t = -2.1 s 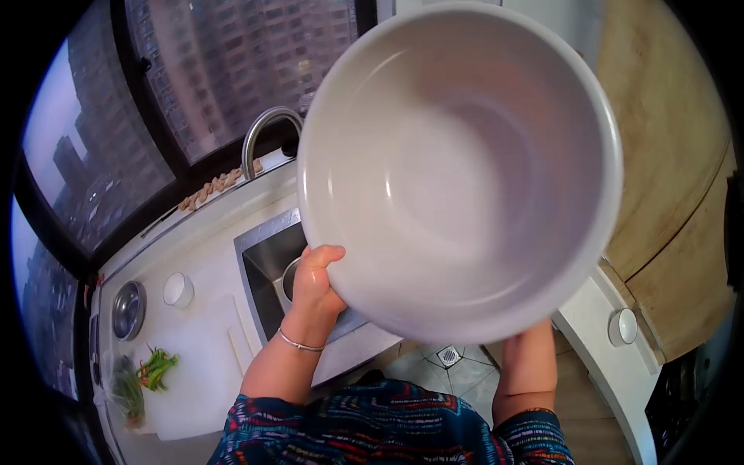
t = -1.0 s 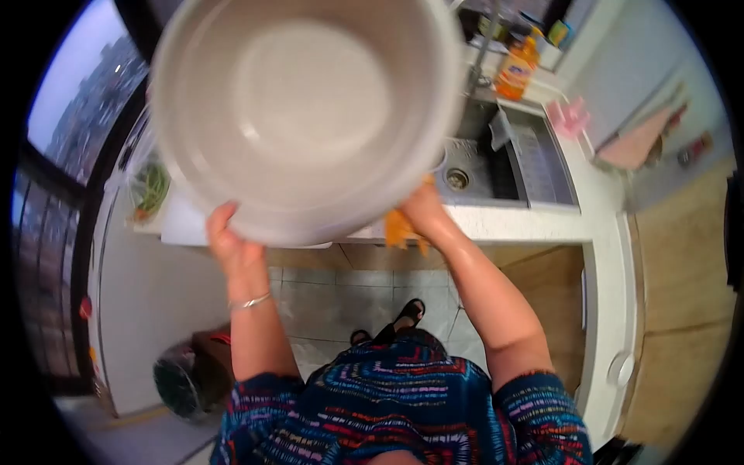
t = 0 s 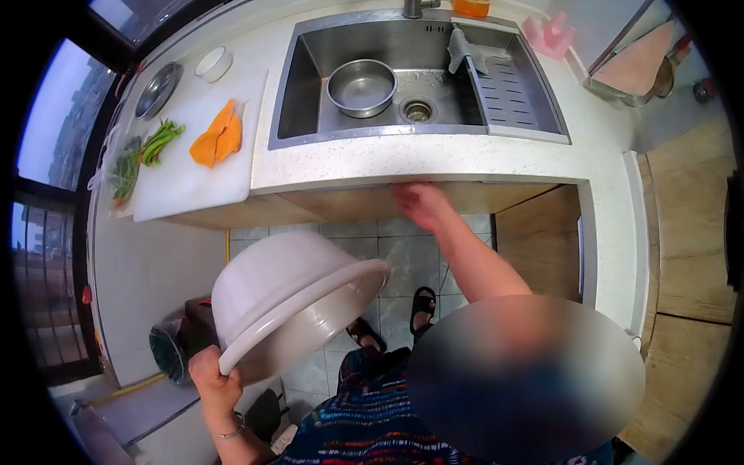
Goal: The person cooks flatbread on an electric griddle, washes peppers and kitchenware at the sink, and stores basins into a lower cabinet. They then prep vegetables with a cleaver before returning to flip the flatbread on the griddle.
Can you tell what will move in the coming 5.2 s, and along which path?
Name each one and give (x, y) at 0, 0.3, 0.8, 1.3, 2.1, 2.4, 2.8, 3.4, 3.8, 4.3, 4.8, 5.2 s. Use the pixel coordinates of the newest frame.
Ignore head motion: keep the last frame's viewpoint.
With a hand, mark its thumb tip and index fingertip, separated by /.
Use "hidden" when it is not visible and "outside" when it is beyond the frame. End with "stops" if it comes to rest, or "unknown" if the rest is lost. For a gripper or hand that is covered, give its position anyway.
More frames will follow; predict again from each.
large white plastic basin: (296, 302) (265, 339) (208, 385) (184, 369) (380, 332) (386, 304) (352, 300) (318, 296) (332, 277) (347, 270) (345, 256) (337, 249)
wooden cabinet door: (355, 203) (340, 206) (353, 226) (308, 240) (287, 262) stops
wooden cabinet door: (494, 196) (494, 196) (494, 196) (494, 196) (494, 196) (477, 196) (483, 220) (473, 236) (427, 190) stops
nested blue and green plastic colanders: hidden hidden (359, 191) (359, 191) (359, 191) (359, 191) (359, 191) (359, 191) (359, 191) (362, 177) (364, 173) (369, 176)
stack of steel bowls: hidden hidden hidden (368, 176) (368, 176) (368, 176) (368, 176) (368, 176) (368, 176) (359, 167) (366, 159) (371, 163)
left hand: (230, 366)/(220, 367) (217, 389)/(211, 391) (183, 423)/(181, 423) (161, 416)/(158, 418) (305, 356)/(299, 358) (334, 328)/(333, 324) (321, 320)/(318, 316) (313, 310)/(311, 309) (331, 301)/(327, 302) (345, 301)/(341, 304) (341, 290)/(339, 292) (340, 281)/(335, 280)
right hand: (407, 187)/(401, 183) (385, 181)/(383, 177) (388, 229)/(380, 237) (325, 306)/(295, 312) (469, 265)/(457, 260) (496, 183)/(489, 177) (512, 199)/(503, 206) (507, 225)/(524, 205) (382, 200)/(386, 202) (381, 185)/(375, 190) (389, 180)/(388, 185) (400, 182)/(399, 184)

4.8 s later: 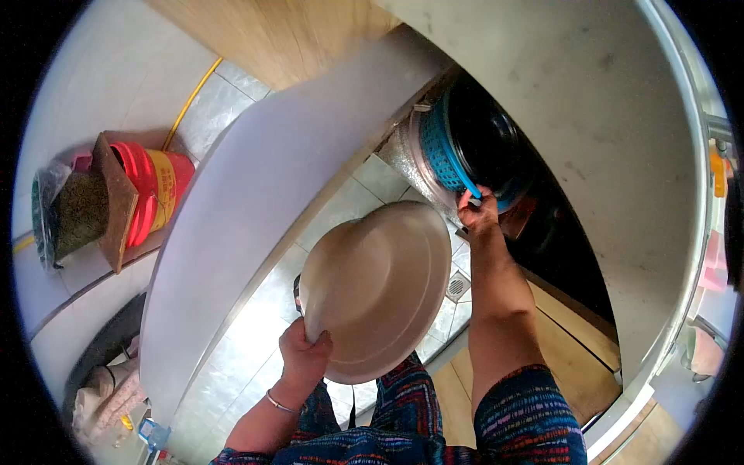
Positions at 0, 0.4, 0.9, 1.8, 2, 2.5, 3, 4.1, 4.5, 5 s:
large white plastic basin: (374, 291) (375, 279) (390, 280) (428, 238) (472, 235) (484, 175) stops
nested blue and green plastic colanders: (459, 145) (464, 156) (487, 195) (444, 389) (454, 399) (465, 363) (425, 373) (411, 380) stops
stack of steel bowls: (480, 134) (483, 146) (511, 184) (455, 374) (465, 385) (475, 350) (429, 370) (416, 396) (417, 397) (417, 388)
left hand: (326, 333)/(320, 331) (335, 326)/(328, 317) (356, 328)/(348, 322) (365, 295)/(362, 284) (414, 241)/(414, 219) (463, 252)/(447, 247) (345, 372)/(355, 337) (340, 385)/(346, 358) (341, 387)/(352, 358) (342, 371)/(350, 346)
right hand: (479, 185)/(471, 186) (490, 201)/(485, 200) (521, 263)/(519, 261) (483, 451)/(484, 426) (481, 461)/(483, 434) (481, 432)/(486, 410) (470, 415)/(474, 392) (471, 369)/(487, 345) (468, 365)/(485, 347) (471, 371)/(488, 349)

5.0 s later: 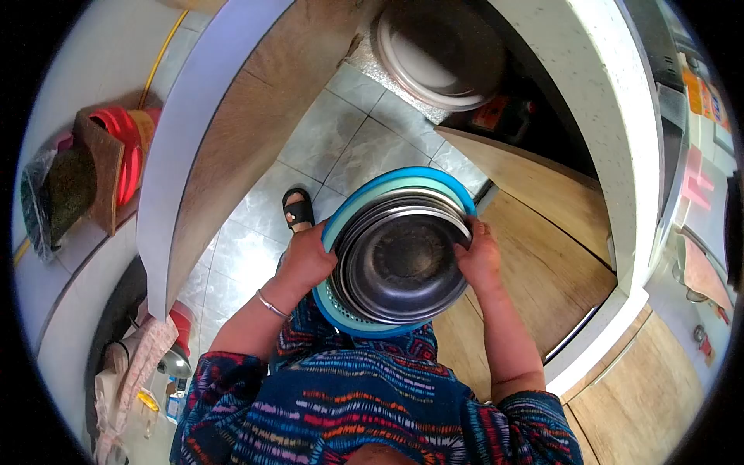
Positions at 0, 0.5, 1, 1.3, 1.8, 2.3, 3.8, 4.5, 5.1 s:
wooden cabinet door: (229, 134) (229, 134) (229, 134) (229, 134) (229, 134) (297, 77) hidden hidden hidden
nested blue and green plastic colanders: (395, 252) (357, 245) (361, 242) (357, 241) (395, 250) (544, 289) (682, 304) hidden hidden
stack of steel bowls: (405, 258) (414, 254) (443, 72) (440, 43) (453, 51) (453, 51) hidden hidden hidden
left hand: (330, 248)/(335, 223) (306, 249)/(303, 229) (293, 254)/(289, 238) (294, 267)/(288, 252) (314, 273)/(313, 250) (216, 229)/(150, 152) unknown
right hand: (457, 245)/(470, 222) (471, 268)/(466, 249) (466, 123)/(468, 125) (456, 76)/(450, 73) (462, 181)/(465, 169) (601, 362)/(612, 342) (649, 345)/(684, 303) unknown

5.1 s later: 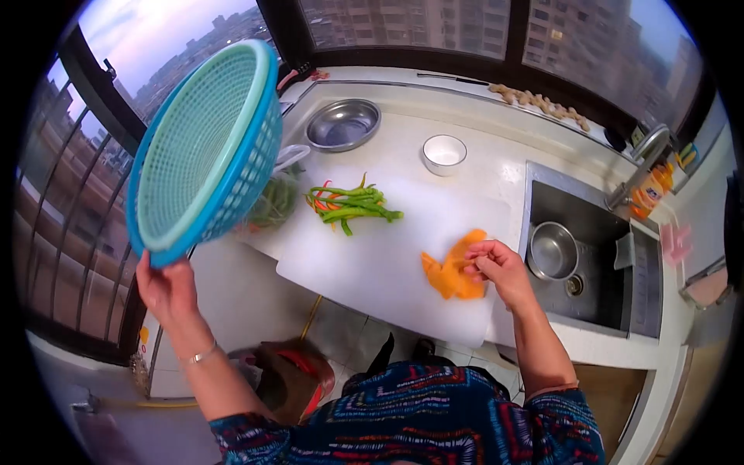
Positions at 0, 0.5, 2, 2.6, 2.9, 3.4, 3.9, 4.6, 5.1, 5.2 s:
orange cloth: (455, 269) (455, 269) (556, 340) (674, 320) stops
nested blue and green plastic colanders: (206, 151) (322, 94) (335, 102) stops
steel cleaver: (259, 128) (259, 128) (259, 128) (259, 128) (259, 128) (258, 123) (268, 126) (512, 248) (535, 348) (526, 355)
left hand: (143, 251)/(146, 228) (277, 107)/(275, 106) (364, 214)/(365, 178) (345, 212)/(346, 200) (377, 211)/(363, 175) (245, 151)/(240, 146) (252, 151)/(250, 149) (413, 291)/(424, 267) (447, 167)/(447, 152) (442, 170)/(441, 162)
right hand: (479, 259)/(472, 251) (538, 281)/(535, 272) (580, 336)/(574, 327) (687, 327)/(682, 328) (645, 324)/(642, 318) (605, 312)/(605, 301) (498, 297)/(502, 294) (445, 263)/(453, 248) (506, 385)/(513, 378) (496, 390)/(505, 383)

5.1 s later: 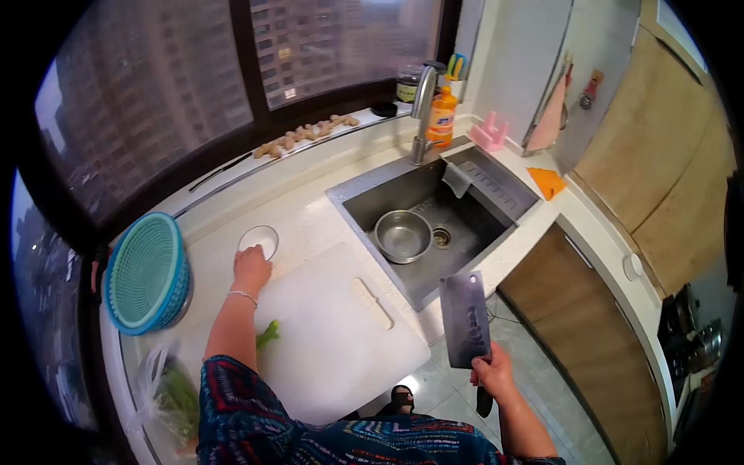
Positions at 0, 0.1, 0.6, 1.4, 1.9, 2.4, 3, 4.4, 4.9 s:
steel cleaver: (465, 322) (463, 331) (404, 311) (344, 321) (385, 277) (357, 335) (353, 340) (358, 344) (358, 301)
small white ceramic bowl: (258, 243) (257, 242) (301, 264) (287, 281) (353, 337) (309, 300) (292, 291) (289, 289) (336, 311)
left hand: (270, 261)/(260, 248) (268, 266)/(262, 259) (270, 254)/(285, 247) (262, 269)/(275, 262) (343, 321)/(346, 309) (288, 290)/(296, 283) (266, 278)/(280, 270) (261, 280)/(276, 268) (309, 301)/(320, 291)
right hand: (475, 360)/(474, 352) (474, 370)/(473, 360) (418, 351)/(420, 331) (401, 356)/(393, 340) (406, 309)/(405, 296) (386, 365)/(380, 342) (392, 372)/(385, 351) (399, 378)/(393, 357) (402, 327)/(402, 312)

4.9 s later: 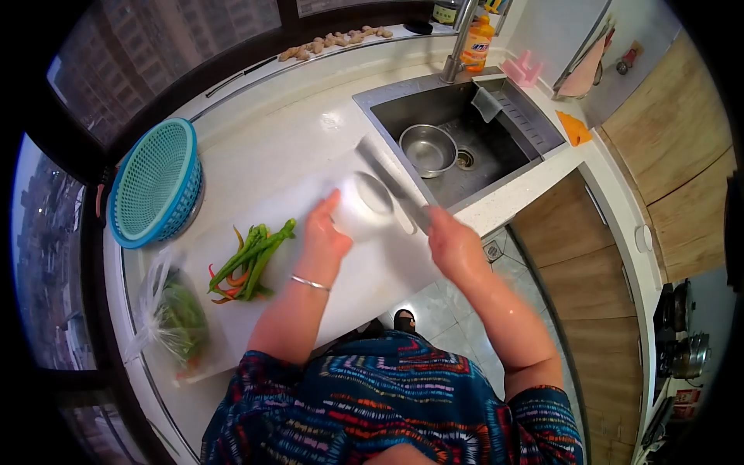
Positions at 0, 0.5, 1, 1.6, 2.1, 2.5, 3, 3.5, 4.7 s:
steel cleaver: (395, 186) (417, 191) (389, 230) (382, 227) (398, 181) (399, 216) (388, 209) (405, 170) (397, 210)
small white ceramic bowl: (363, 205) (364, 220) (319, 182) (305, 179) (378, 222) (317, 189) (303, 169) (384, 224) (342, 218)
left hand: (335, 192)/(346, 185) (337, 205)/(347, 199) (290, 170)/(305, 163) (277, 170)/(292, 160) (346, 209)/(358, 205) (290, 180)/(307, 170) (279, 157)/(292, 152) (356, 206)/(372, 199) (320, 205)/(327, 195)
right hand: (434, 226)/(436, 209) (431, 224)/(428, 208) (418, 274)/(410, 252) (426, 271)/(419, 251) (434, 220)/(431, 201) (420, 266)/(409, 246) (434, 259)/(430, 246) (439, 219)/(435, 199) (416, 245)/(411, 228)

